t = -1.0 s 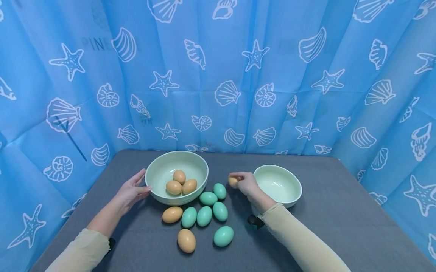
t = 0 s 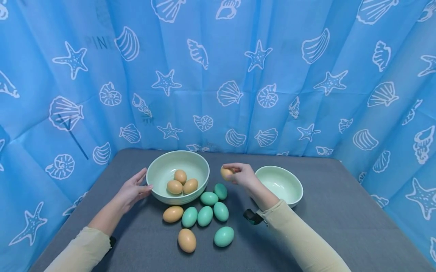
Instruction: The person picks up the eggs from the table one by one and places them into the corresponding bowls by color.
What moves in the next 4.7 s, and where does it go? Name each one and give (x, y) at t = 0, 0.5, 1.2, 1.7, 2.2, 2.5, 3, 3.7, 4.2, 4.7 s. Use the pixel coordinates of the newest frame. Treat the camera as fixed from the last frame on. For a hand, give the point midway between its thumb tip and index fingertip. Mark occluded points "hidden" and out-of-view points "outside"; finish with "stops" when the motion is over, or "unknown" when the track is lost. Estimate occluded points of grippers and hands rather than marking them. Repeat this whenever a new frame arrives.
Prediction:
brown egg: (227, 173) (219, 171) (205, 169) (195, 173) (188, 181) (186, 186) (184, 189) stops
right hand: (229, 171) (222, 169) (209, 168) (200, 172) (193, 179) (190, 184) (189, 190) (187, 194) (188, 190) (192, 180)

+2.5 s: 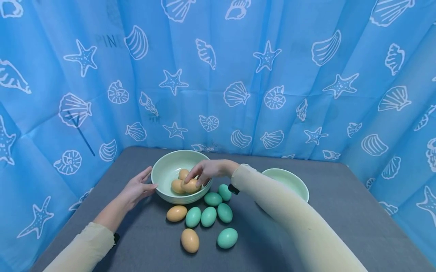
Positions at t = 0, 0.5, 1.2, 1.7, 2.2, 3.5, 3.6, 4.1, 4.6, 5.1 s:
brown egg: (190, 240) (190, 240) (190, 240) (190, 240) (190, 240) (190, 240) (190, 240) (190, 240) (190, 235) (192, 222)
right hand: (194, 184) (193, 190) (191, 194) (192, 190) (197, 180) (198, 235) (198, 238) (194, 245) (195, 239) (196, 226)

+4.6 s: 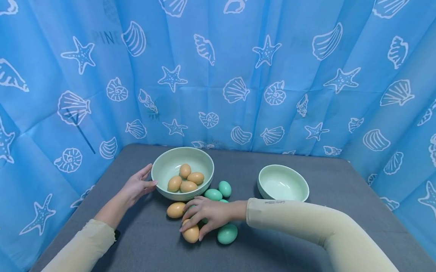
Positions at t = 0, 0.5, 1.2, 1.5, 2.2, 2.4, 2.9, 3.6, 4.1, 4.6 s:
brown egg: (190, 231) (191, 219) (191, 200) (190, 187) (191, 173) (191, 172) (185, 173) (186, 177) stops
right hand: (194, 236) (195, 223) (195, 203) (192, 188) (192, 172) (192, 170) (188, 174) (186, 176) (186, 175) (188, 171)

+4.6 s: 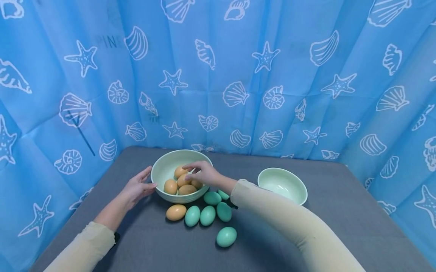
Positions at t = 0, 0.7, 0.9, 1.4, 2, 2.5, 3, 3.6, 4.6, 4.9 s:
brown egg: (176, 212) (176, 212) (176, 212) (175, 212) (170, 206) (174, 187) (183, 178) (188, 174) (185, 180) (185, 180)
right hand: (188, 174) (181, 209) (178, 215) (178, 215) (175, 208) (178, 189) (183, 178) (189, 173) (186, 180) (187, 180)

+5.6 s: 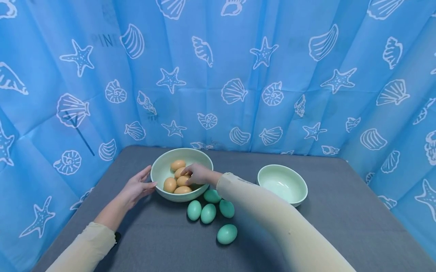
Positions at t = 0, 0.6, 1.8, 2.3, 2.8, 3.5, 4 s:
right hand: (187, 180) (188, 180) (197, 175) (223, 170) (257, 168) (285, 167) (303, 170)

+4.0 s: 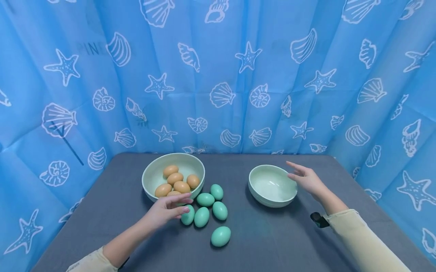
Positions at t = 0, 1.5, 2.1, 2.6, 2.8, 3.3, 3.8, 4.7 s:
green egg: (221, 236) (221, 236) (221, 237) (222, 235) (223, 232) (227, 214) (233, 201) (246, 194)
left hand: (194, 200) (226, 232) (229, 236) (230, 236) (231, 232) (234, 213) (240, 198) (252, 190)
right hand: (291, 168) (297, 178) stops

